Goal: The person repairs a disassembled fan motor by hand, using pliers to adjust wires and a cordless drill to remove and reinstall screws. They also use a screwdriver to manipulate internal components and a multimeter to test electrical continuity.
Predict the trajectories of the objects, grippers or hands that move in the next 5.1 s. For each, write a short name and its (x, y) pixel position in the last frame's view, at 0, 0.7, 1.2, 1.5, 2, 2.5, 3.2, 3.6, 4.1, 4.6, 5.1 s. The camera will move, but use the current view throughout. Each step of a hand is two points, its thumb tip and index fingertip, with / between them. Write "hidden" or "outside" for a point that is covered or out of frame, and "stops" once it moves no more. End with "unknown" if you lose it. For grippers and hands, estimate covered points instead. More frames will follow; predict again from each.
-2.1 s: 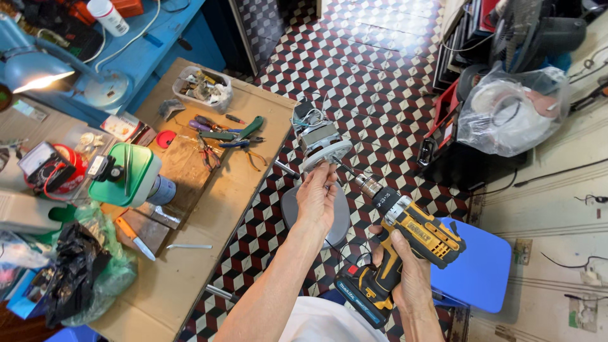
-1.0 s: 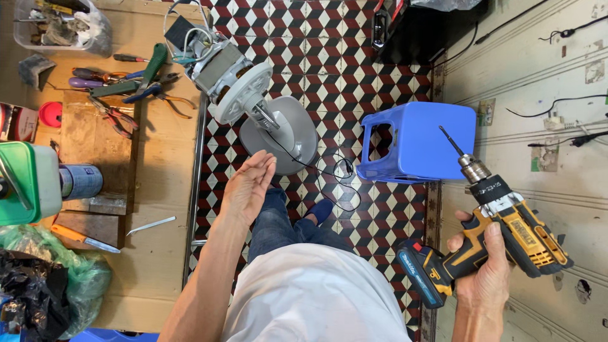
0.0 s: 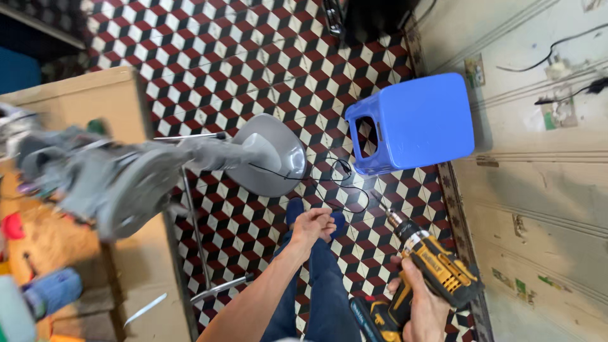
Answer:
yellow and black cordless drill: (427, 271) (366, 244) (371, 234) (371, 235) (368, 236) (374, 234) (343, 238) (304, 244) (288, 241) (287, 239) (285, 235)
round grey plastic motor cover plate: (141, 193) (141, 193) (141, 193) (141, 193) (141, 193) (141, 193) (141, 193) (141, 193) (132, 193) (138, 181) (135, 174)
left hand: (327, 214)/(331, 211) (364, 139)/(365, 137) (349, 149)/(349, 145) (357, 143)/(356, 136) (360, 139)/(361, 135) (330, 189)/(329, 194) (197, 222)/(210, 210) (164, 213)/(177, 198) (150, 210)/(123, 206) (146, 200)/(139, 204) (142, 192)/(135, 194)
right hand: (405, 262)/(409, 254) (347, 234)/(348, 231) (350, 220)/(350, 218) (354, 219)/(354, 218) (356, 219)/(355, 218) (350, 221)/(347, 218) (317, 253)/(308, 247) (286, 249)/(280, 232) (267, 248)/(264, 229) (267, 248)/(262, 229) (263, 242)/(257, 224)

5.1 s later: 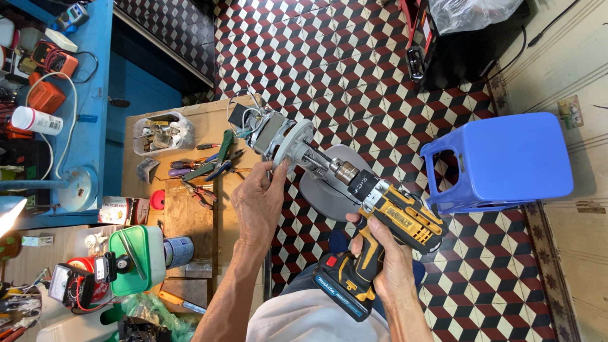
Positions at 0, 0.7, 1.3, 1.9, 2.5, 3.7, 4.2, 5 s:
yellow and black cordless drill: (391, 220) (390, 217) (395, 207) (403, 203) (408, 192) (406, 225) (385, 218) (373, 208)
round grey plastic motor cover plate: (294, 145) (294, 141) (294, 141) (295, 141) (296, 142) (292, 149) (302, 137) (298, 93)
left hand: (286, 165)/(278, 168) (285, 162)/(279, 166) (283, 163)/(276, 163) (287, 165)/(278, 166) (307, 164)/(318, 157) (301, 175)/(306, 166) (299, 164)/(303, 163) (292, 133)/(290, 133)
right hand: (373, 222)/(364, 210) (371, 218)/(363, 207) (379, 207)/(373, 202) (386, 202)/(379, 197) (393, 195)/(382, 191) (395, 226)/(380, 219) (375, 216)/(365, 209) (358, 203)/(356, 195)

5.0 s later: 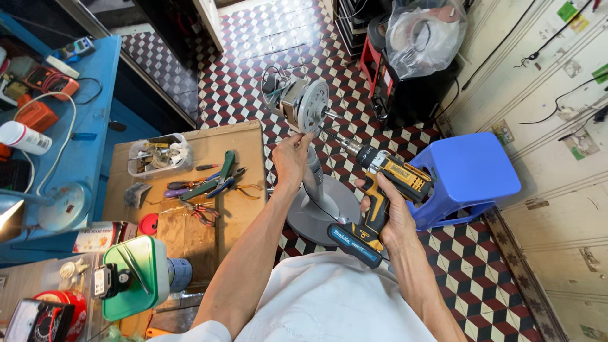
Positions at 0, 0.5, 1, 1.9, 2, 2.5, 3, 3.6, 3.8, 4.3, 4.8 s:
yellow and black cordless drill: (389, 181) (390, 174) (392, 174) (400, 155) (401, 151) (393, 161) stops
right hand: (379, 176)/(372, 174) (377, 171)/(372, 168) (377, 169)/(373, 166) (386, 151)/(381, 149) (386, 149)/(380, 146) (380, 157)/(375, 156) (383, 164)/(378, 162) stops

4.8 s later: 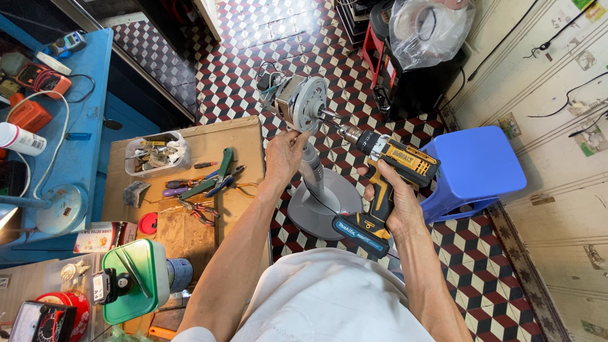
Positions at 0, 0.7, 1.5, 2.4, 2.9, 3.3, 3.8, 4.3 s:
yellow and black cordless drill: (395, 165) (392, 164) (393, 162) (392, 144) (392, 142) (389, 138) (389, 131) (393, 133)
round grey plastic motor cover plate: (310, 105) (308, 105) (306, 105) (297, 103) (297, 103) (300, 103) (297, 104) (303, 102)
left hand: (308, 135)/(303, 138) (307, 135)/(303, 138) (305, 135)/(302, 136) (297, 134)/(295, 132) (296, 131)/(291, 129) (307, 131)/(310, 130) (299, 119)/(303, 121) (306, 116)/(309, 118)
right hand: (380, 165)/(375, 160) (378, 164)/(373, 159) (381, 160)/(378, 157) (375, 147)/(371, 147) (375, 142)/(370, 145) (376, 138)/(370, 141) (376, 135)/(369, 139) (380, 134)/(374, 137)

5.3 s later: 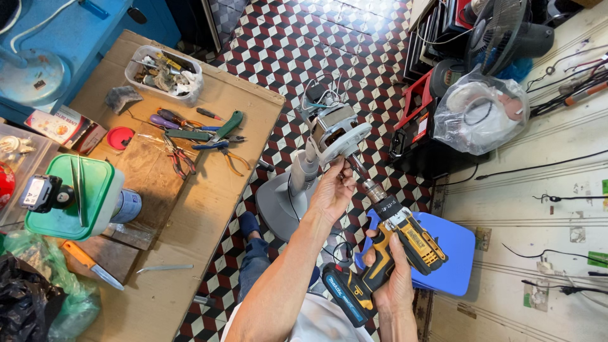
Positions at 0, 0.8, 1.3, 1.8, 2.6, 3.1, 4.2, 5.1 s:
yellow and black cordless drill: (403, 242) (436, 269) (435, 279) (440, 288) (329, 243) (289, 234) (263, 113) (258, 100)
round grey plastic motor cover plate: (345, 143) (357, 167) (360, 172) (390, 208) (206, 197) stops
left hand: (340, 159)/(342, 160) (353, 179)/(355, 181) (353, 189)/(357, 190) (378, 225)/(382, 227) (207, 202)/(211, 203) (203, 206)/(203, 208) (172, 215)/(182, 211) (168, 212)/(181, 207)
right hand: (394, 236)/(385, 228) (428, 262)/(416, 251) (427, 274)/(416, 265) (430, 280)/(421, 270) (322, 248)/(324, 239) (282, 242)/(286, 236) (249, 118)/(252, 122) (252, 116)/(264, 117)

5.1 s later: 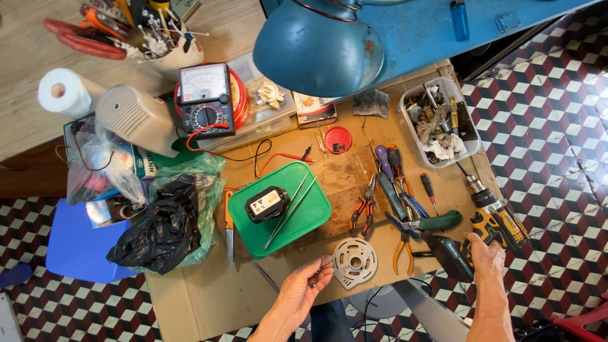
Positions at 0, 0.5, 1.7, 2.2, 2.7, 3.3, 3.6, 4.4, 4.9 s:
round grey plastic motor cover plate: (354, 261) (354, 261) (354, 261) (354, 261) (354, 261) (356, 269) (355, 266) (382, 262) (374, 256)
left hand: (315, 263)/(327, 262) (315, 257)/(334, 256) (298, 270)/(295, 264) (296, 268)/(292, 261) (300, 274)/(296, 268) (321, 279)/(319, 271) (330, 275)/(324, 260) (356, 235)/(373, 239) (367, 220)/(393, 221)
right hand: (466, 231)/(474, 239) (428, 254)/(425, 248) (337, 135)/(339, 122) (333, 143)/(339, 133) (372, 183)/(371, 185) (367, 271)/(385, 268) (365, 259)/(379, 258) (390, 285)/(391, 279) (387, 298)/(384, 274)

